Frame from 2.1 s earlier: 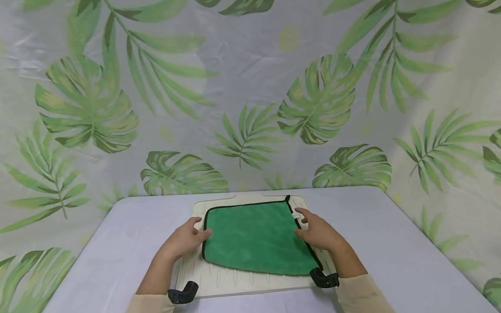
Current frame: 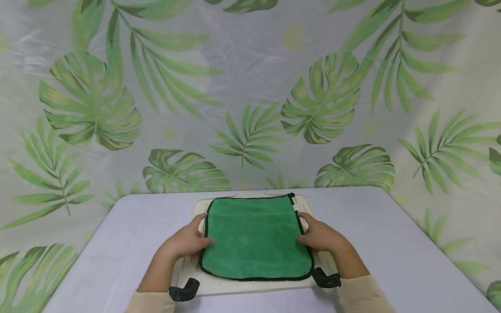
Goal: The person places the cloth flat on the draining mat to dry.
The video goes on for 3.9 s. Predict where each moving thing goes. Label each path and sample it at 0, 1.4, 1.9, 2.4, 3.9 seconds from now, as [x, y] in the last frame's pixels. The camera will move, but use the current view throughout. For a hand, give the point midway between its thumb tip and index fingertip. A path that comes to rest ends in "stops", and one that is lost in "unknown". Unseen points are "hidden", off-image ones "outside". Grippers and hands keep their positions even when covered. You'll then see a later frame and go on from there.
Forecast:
left hand: [216, 227] [220, 222] [222, 250] [222, 253] [219, 214]
right hand: [299, 226] [295, 218] [305, 244] [304, 244] [289, 211]

